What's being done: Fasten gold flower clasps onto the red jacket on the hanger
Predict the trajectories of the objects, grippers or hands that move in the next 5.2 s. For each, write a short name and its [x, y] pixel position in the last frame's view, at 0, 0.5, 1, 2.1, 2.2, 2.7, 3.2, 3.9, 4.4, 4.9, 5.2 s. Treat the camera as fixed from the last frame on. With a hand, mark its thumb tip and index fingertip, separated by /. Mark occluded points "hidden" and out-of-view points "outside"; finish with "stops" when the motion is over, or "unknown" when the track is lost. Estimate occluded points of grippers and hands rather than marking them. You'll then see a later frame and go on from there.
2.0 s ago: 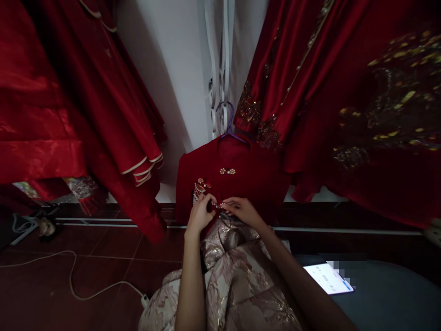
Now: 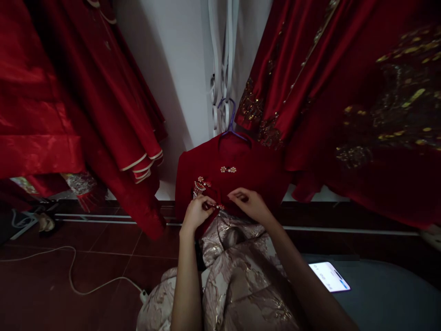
red jacket with gold flower clasps: [233, 181] [233, 181] [234, 181] [236, 181] [236, 180] [236, 180] [241, 181] [241, 183] [241, 184] [240, 157] [242, 160]
left hand: [212, 210]/[215, 205] [216, 209]/[217, 207] [219, 209]/[218, 207] [204, 185]/[207, 182] [204, 186]/[207, 182] [206, 185]/[207, 183] [233, 174]/[230, 169] [236, 172]/[233, 172] [234, 169]/[234, 170] [198, 159]/[193, 141] [181, 158]/[182, 153]
right hand: [230, 198]/[229, 197] [224, 209]/[223, 206] [223, 209]/[223, 206] [233, 213]/[231, 210] [233, 213]/[231, 210] [233, 213]/[231, 210] [252, 222]/[248, 219] [248, 181]/[247, 180] [251, 174]/[248, 170] [244, 152]/[257, 155] [264, 160]/[272, 164]

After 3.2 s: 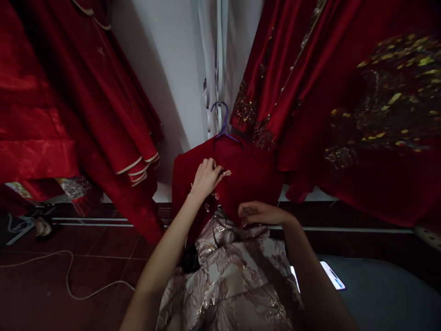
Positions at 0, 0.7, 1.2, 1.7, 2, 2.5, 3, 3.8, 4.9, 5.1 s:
red jacket with gold flower clasps: [229, 184] [225, 186] [226, 187] [228, 160] [231, 163] [209, 184] [181, 213] stops
pink and gold brocade dress: [227, 278] [227, 278] [227, 278] [227, 278] [227, 278] [228, 259] stops
left hand: [226, 175]/[224, 171] [229, 174]/[227, 174] [227, 171]/[227, 172] [192, 162]/[188, 144] [176, 160]/[178, 155] unknown
right hand: [246, 223]/[242, 220] [240, 182]/[240, 181] [244, 175]/[241, 171] [237, 154]/[251, 156] [257, 161]/[265, 165] [276, 158]/[273, 161] [276, 155]/[274, 158] [283, 188]/[279, 190] [277, 154]/[273, 155] [266, 151]/[262, 153]

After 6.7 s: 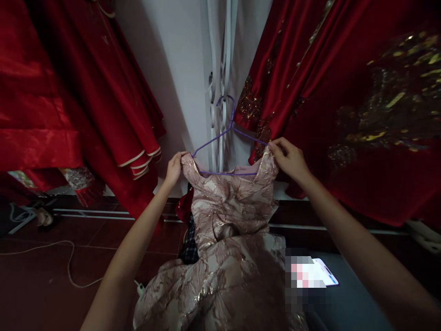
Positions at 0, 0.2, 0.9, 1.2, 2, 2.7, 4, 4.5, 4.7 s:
red jacket with gold flower clasps: [185, 207] [184, 206] [174, 189] [183, 198] [195, 186] [190, 182] [226, 163] [225, 161] [225, 175]
left hand: [181, 158]/[188, 156] [186, 192]/[185, 186] [186, 142]/[186, 147] [204, 142]/[203, 142] [222, 137]/[217, 140] [205, 143]/[203, 148] [204, 150]/[201, 154] [209, 171]/[208, 165] [221, 180]/[223, 172]
right hand: [271, 146]/[268, 149] [270, 146]/[268, 150] [270, 147]/[269, 150] [270, 151]/[273, 154] [257, 146]/[268, 157] [219, 160]/[216, 155] [255, 166]/[254, 164] [241, 173]/[243, 165] [227, 174]/[227, 168]

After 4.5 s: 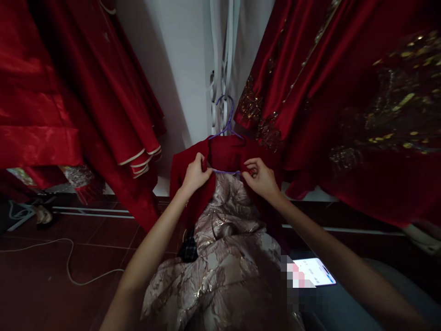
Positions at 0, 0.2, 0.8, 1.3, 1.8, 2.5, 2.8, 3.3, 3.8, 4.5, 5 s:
red jacket with gold flower clasps: [227, 160] [227, 174] [228, 173] [228, 173] [228, 173] [227, 173] [228, 173] [229, 179] stops
left hand: [211, 170]/[210, 164] [223, 179]/[225, 171] [222, 178]/[217, 175] [223, 178]/[223, 176] [223, 178]/[224, 176] [225, 178]/[226, 177] [226, 176]/[227, 176] [243, 197]/[238, 189] [232, 200]/[227, 197] [212, 197]/[214, 187] [208, 201]/[212, 197]
right hand: [243, 173]/[245, 165] [229, 174]/[229, 168] [233, 181]/[232, 175] [229, 181]/[228, 174] [230, 175]/[229, 172] [229, 177]/[228, 167] [228, 175]/[227, 165] [245, 195]/[246, 201] [242, 190]/[245, 190] [227, 202]/[228, 204] [211, 199]/[213, 193]

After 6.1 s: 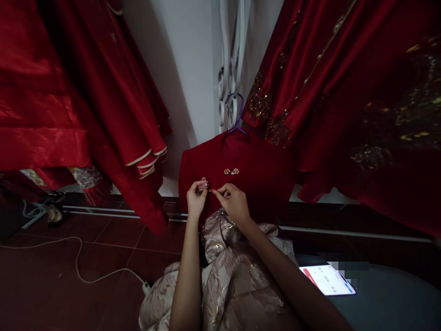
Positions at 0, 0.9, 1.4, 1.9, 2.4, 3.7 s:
left hand: [208, 188]/[206, 183] [208, 187]/[206, 184] [202, 204]/[207, 197] [202, 200]/[202, 196] [215, 210]/[213, 204] [217, 209]/[216, 209]
right hand: [217, 191]/[218, 194] [212, 183]/[212, 183] [235, 206]/[232, 205] [228, 207]/[230, 205] [223, 209]/[225, 206] [221, 207]/[220, 206]

